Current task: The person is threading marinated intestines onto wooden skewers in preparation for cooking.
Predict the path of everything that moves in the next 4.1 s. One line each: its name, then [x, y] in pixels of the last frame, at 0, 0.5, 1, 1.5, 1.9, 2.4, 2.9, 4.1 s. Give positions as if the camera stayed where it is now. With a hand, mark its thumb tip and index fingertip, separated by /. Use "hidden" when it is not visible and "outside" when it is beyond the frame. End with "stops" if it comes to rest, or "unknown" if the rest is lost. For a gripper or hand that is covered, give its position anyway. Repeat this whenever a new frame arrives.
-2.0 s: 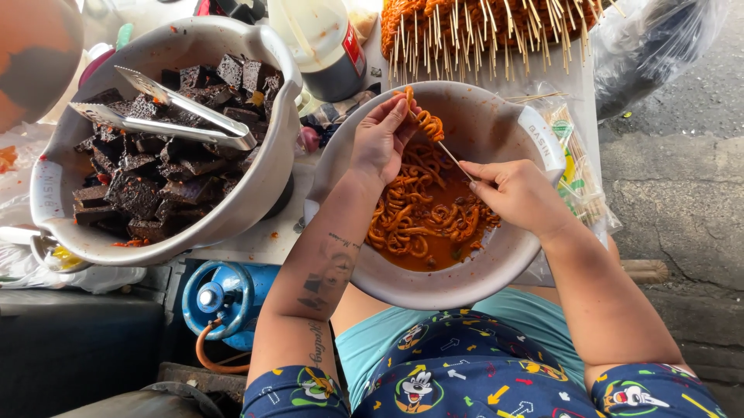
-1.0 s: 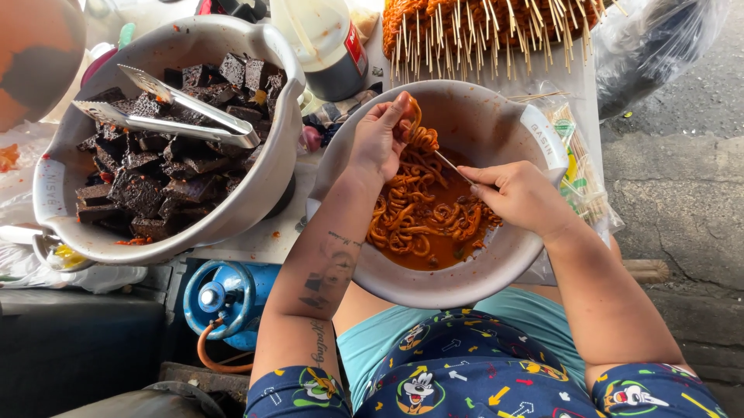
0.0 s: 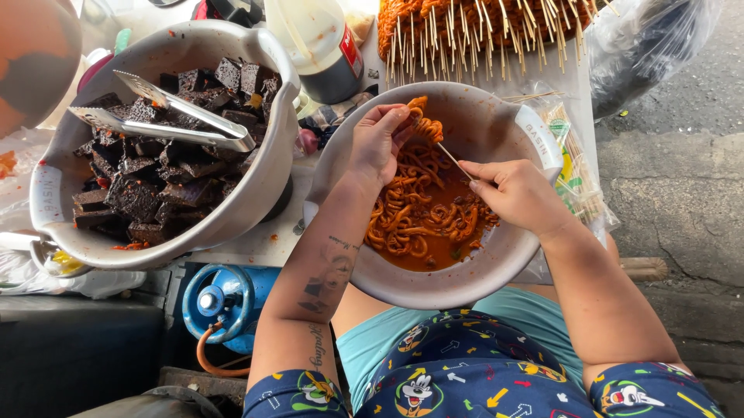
left hand: [406, 108]/[402, 109] [430, 113]/[424, 122] [403, 102]/[390, 108] [410, 106]/[404, 113] [421, 107]/[416, 115] [404, 107]/[397, 106] [408, 108]/[404, 113] [396, 102]/[384, 108]

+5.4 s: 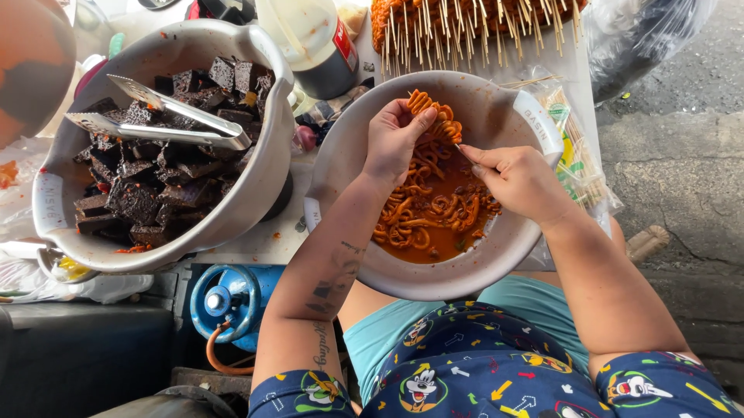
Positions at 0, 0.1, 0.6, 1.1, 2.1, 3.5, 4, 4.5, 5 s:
orange marinated intestine strand: [436, 117] [437, 115] [437, 113] [437, 127] [446, 111] [437, 118] [429, 130] stops
left hand: [433, 106]/[425, 105] [435, 107]/[427, 105] [463, 124]/[447, 117] [421, 108]/[417, 105] [433, 173]/[441, 172] [405, 103]/[406, 104] [392, 93]/[381, 94] [398, 96]/[389, 96] [403, 99]/[396, 101]

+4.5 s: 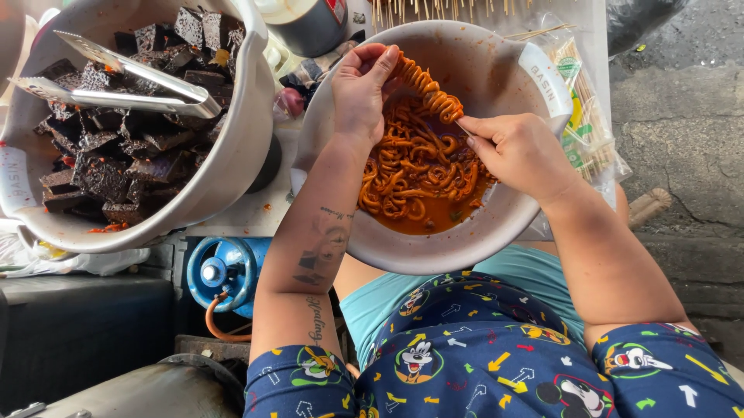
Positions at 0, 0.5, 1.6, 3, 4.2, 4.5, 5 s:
wooden skewer threaded with intestine: [435, 96] [437, 94] [437, 92] [437, 95] [444, 73] stops
orange marinated intestine strand: [430, 91] [433, 89] [432, 87] [433, 90] [439, 67] stops
left hand: [393, 51]/[384, 51] [399, 55]/[392, 58] [391, 52]/[374, 55] [412, 60]/[411, 60] [471, 90]/[453, 79] [470, 89]/[453, 77] [441, 90]/[426, 53]
right hand: [476, 138]/[461, 120] [478, 137]/[463, 117] [478, 136]/[464, 115] [480, 135]/[464, 118] [477, 120]/[466, 112] stops

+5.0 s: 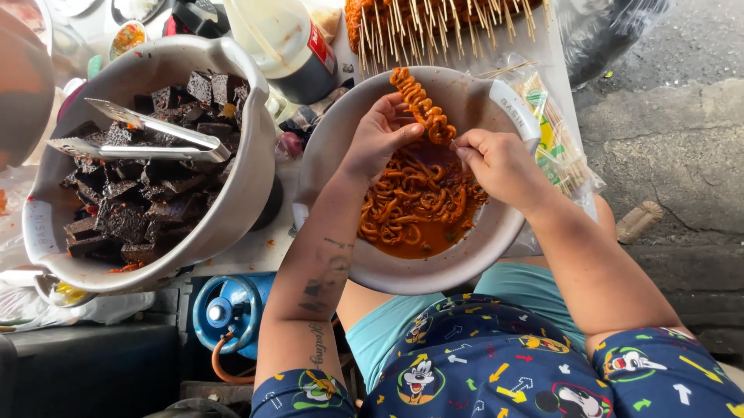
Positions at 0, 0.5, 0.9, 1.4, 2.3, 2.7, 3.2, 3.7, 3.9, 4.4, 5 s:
wooden skewer threaded with intestine: [427, 113] [422, 118] [425, 117] [439, 98] [418, 82] outside hidden hidden hidden hidden hidden
orange marinated intestine strand: [423, 108] [418, 115] [421, 114] [437, 93] [414, 77] outside hidden hidden hidden hidden hidden
bare wooden skewer: hidden hidden hidden hidden hidden hidden hidden hidden hidden [583, 193] [623, 237]
left hand: [424, 127]/[408, 98] [415, 121]/[407, 116] [417, 128]/[409, 120] [436, 143]/[430, 124] [435, 129]/[408, 90] [416, 230]/[400, 171] [407, 240]/[399, 197] [415, 244]/[409, 202] [418, 239]/[410, 202] [414, 231]/[405, 195] [379, 163]/[380, 140]
right hand: [457, 150]/[454, 156] [458, 154]/[459, 161] [459, 153]/[461, 153] [464, 143]/[462, 144] [464, 148]/[454, 127] outside outside [615, 211]/[611, 215] [580, 198]/[593, 185] [586, 205]/[600, 197] [662, 271]/[657, 266]

